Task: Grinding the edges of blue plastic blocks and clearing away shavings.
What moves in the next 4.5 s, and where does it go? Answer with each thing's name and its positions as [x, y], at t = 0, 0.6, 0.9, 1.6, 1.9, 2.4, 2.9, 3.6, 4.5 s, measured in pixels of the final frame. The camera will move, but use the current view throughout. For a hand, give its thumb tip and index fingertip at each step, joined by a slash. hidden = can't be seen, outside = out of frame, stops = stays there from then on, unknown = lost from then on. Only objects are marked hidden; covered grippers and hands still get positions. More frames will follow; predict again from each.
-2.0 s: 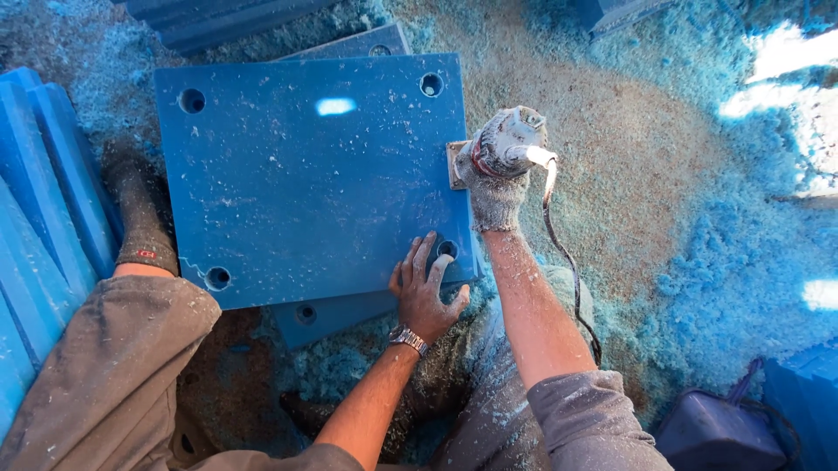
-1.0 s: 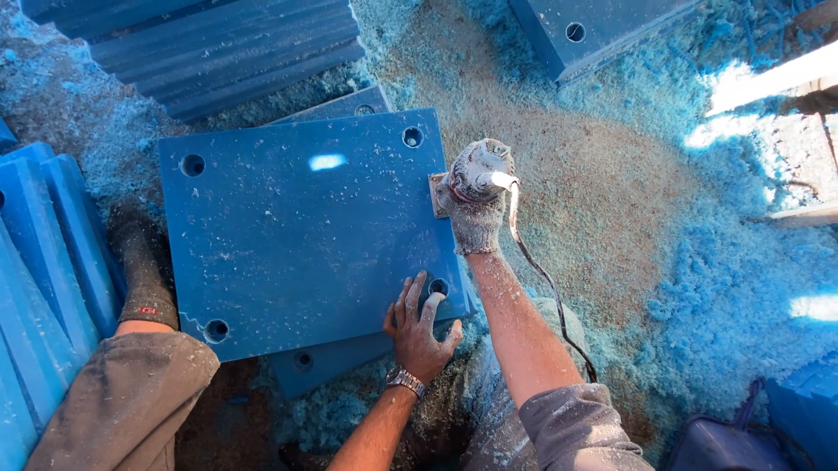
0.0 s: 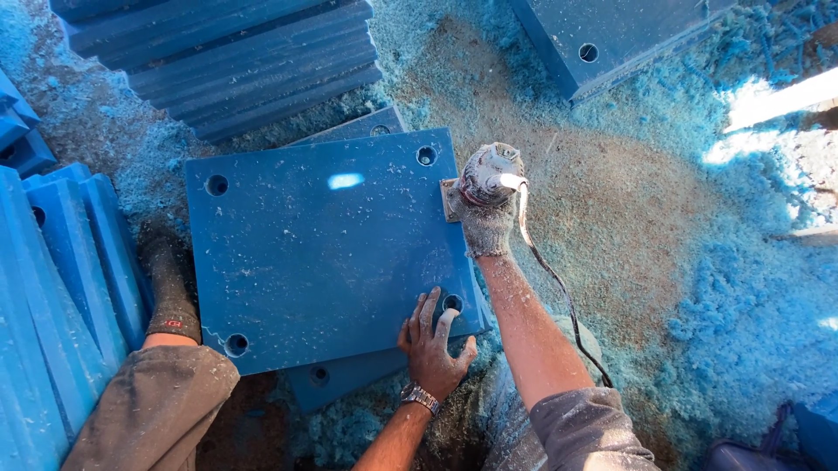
blue plastic block with four holes: [333, 249] [334, 247] [330, 245] [333, 308] [342, 315] [339, 313] [336, 309] [335, 304] [332, 312]
corded handheld trim router: [486, 181] [486, 173] [484, 179] [483, 245] [489, 248] [486, 246] [484, 241] [479, 237] [479, 229]
left hand: [470, 341]/[455, 312] [462, 338]/[453, 310] [466, 335]/[455, 303] [449, 336]/[433, 314] [419, 279]/[400, 209] [410, 261]/[381, 189] [411, 260]/[380, 186] [415, 270]/[381, 185] [412, 268]/[378, 187]
right hand: [451, 200]/[481, 176] [451, 195]/[480, 169] [452, 197]/[478, 171] [450, 259]/[464, 238] [457, 259]/[468, 241] [456, 257]/[469, 235] [456, 250]/[475, 220] [495, 231]/[489, 212] [466, 203]/[461, 199]

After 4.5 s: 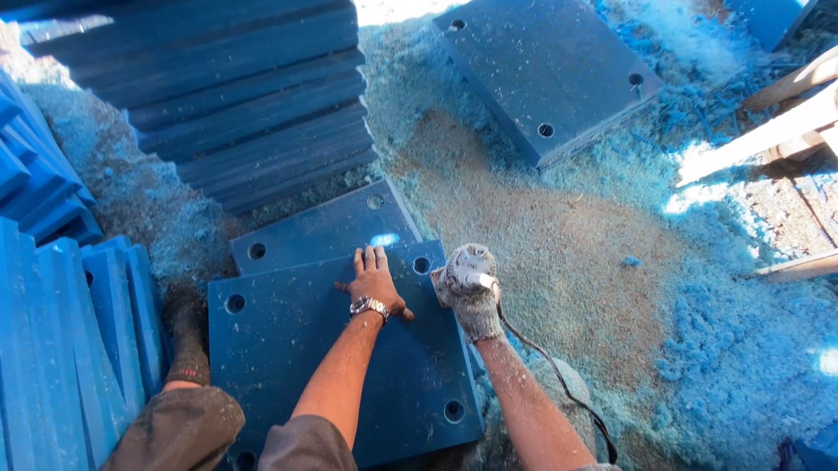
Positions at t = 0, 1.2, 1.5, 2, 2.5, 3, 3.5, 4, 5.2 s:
corded handheld trim router: [466, 275] [472, 258] [472, 253] [471, 246] [469, 238] [468, 231] [467, 224] [464, 218] [459, 207]
right hand: [452, 252]/[449, 249] [440, 277]/[460, 255] [440, 273]/[460, 251] [441, 267]/[464, 244] [438, 259]/[459, 238] [437, 253]/[458, 230] [435, 246]/[455, 225] [434, 240]/[454, 221] [431, 229]/[451, 211]

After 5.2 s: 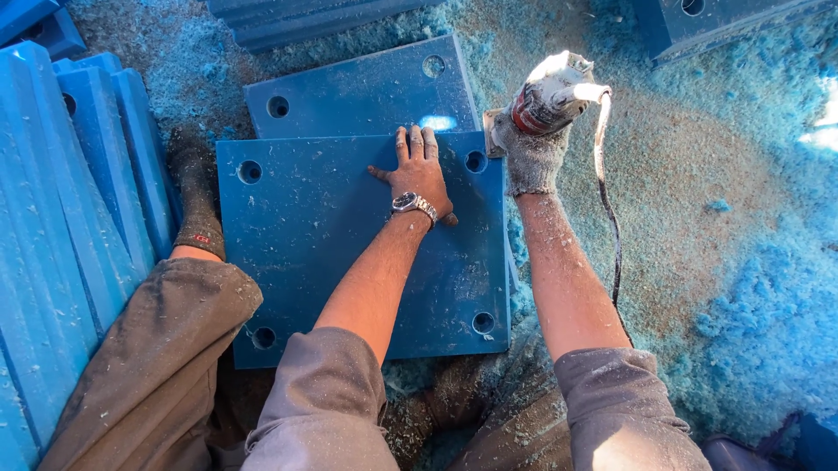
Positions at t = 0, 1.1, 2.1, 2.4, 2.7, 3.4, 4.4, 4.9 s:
blue plastic block with four holes: [367, 247] [363, 249] [368, 244] [372, 234] [382, 184] [375, 170] stops
corded handheld trim router: [543, 101] [547, 153] [662, 231] [668, 271] [667, 278] [568, 317] [521, 315] [525, 316]
left hand: [455, 221]/[427, 128] [455, 220]/[427, 126] [518, 219]/[484, 157] [519, 217]/[497, 164] [536, 218]/[537, 189] [446, 298]/[470, 274] [475, 336]/[473, 285] [480, 332]/[476, 283]
right hand: [498, 123]/[529, 104] [498, 164]/[525, 136] [630, 223]/[638, 205] [651, 278]/[664, 234] [643, 287]/[680, 257] [538, 308]/[570, 291] [490, 314]/[502, 296] [485, 309]/[504, 295]

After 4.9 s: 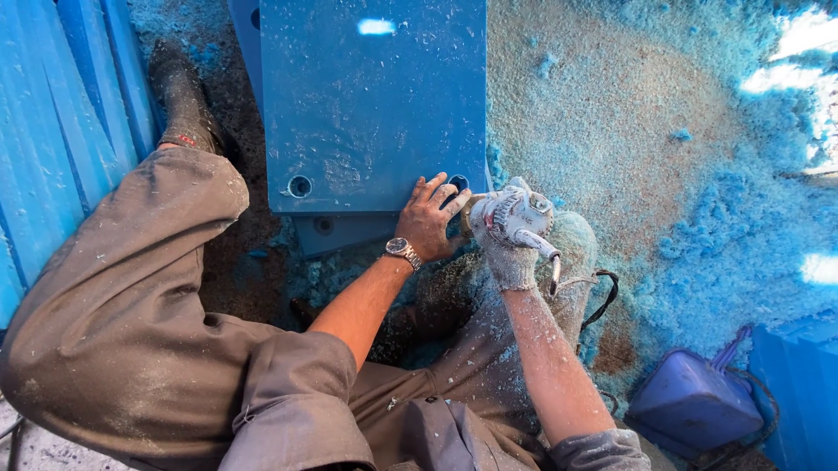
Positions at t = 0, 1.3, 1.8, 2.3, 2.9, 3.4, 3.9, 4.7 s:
corded handheld trim router: [512, 217] [510, 223] [495, 218] [511, 216] [513, 208] [512, 203] [512, 199] [512, 186]
right hand: [475, 213]/[493, 198] [537, 217]/[526, 194] [539, 215]/[534, 204] [523, 202]/[517, 204] [476, 196]/[484, 190] [476, 210]/[490, 188] [474, 205]/[494, 179] [473, 193]/[497, 166]

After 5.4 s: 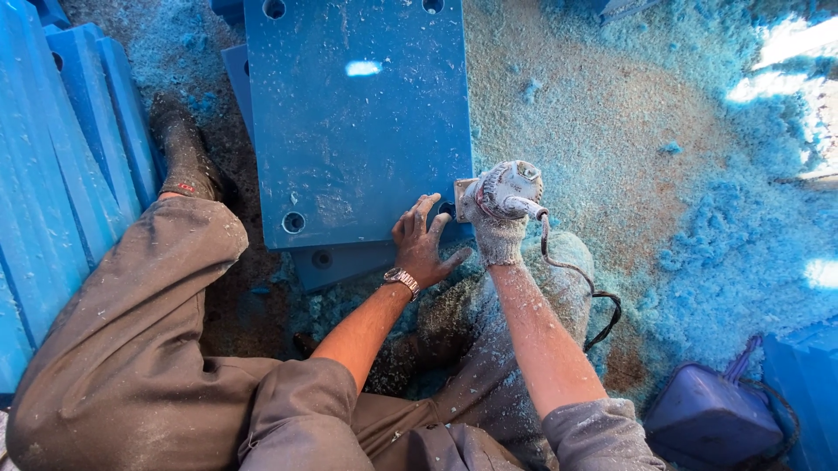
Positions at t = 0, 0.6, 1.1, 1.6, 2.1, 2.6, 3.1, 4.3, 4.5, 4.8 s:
corded handheld trim router: [503, 192] [504, 185] [502, 179] [503, 172] [503, 165] [505, 156] [503, 147] [500, 128] [501, 125] [501, 119]
right hand: [466, 199]/[486, 184] [466, 194]/[483, 179] [465, 189]/[485, 172] [465, 183]/[487, 166] [464, 177]/[484, 160] [466, 174]/[488, 158] [462, 163]/[495, 143] [460, 146]/[490, 125] stops

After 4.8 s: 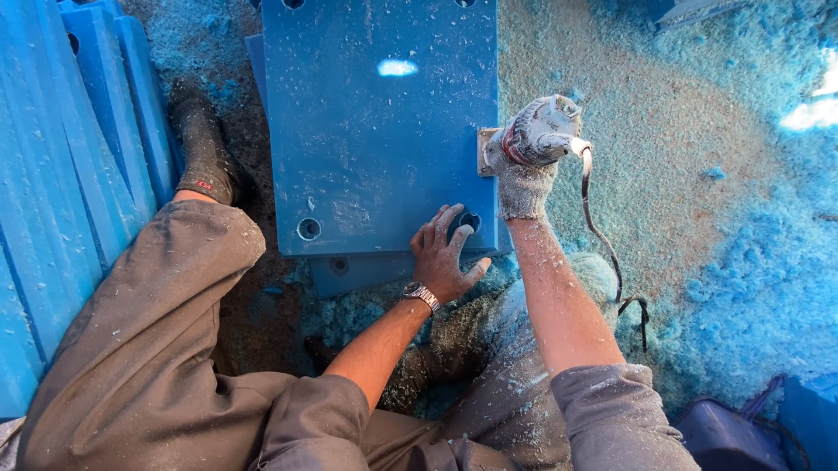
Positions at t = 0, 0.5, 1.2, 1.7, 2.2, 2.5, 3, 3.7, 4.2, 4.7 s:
blue plastic block with four holes: [384, 113] [383, 112] [381, 111] [381, 110] [378, 110] [377, 110] [377, 110] [381, 180] [374, 190] [385, 200]
corded handheld trim router: [536, 135] [536, 127] [536, 112] [537, 103] [536, 90] [535, 82] [535, 73] [524, 179] [518, 204] [527, 214]
left hand: [486, 263]/[470, 232] [485, 262]/[469, 230] [485, 260]/[469, 228] [486, 259]/[470, 226] [485, 257]/[470, 226] [484, 255]/[470, 226] [485, 250]/[470, 225] [476, 323]/[462, 290] [454, 261]/[445, 242] [458, 190]/[472, 99]
right hand: [493, 154]/[520, 136] [491, 146]/[525, 126] [489, 130]/[519, 110] [489, 122]/[520, 103] [489, 111]/[520, 92] [488, 101]/[520, 80] [486, 96]/[520, 71] [483, 186]/[511, 166] [480, 213]/[497, 194] [484, 223]/[501, 195]

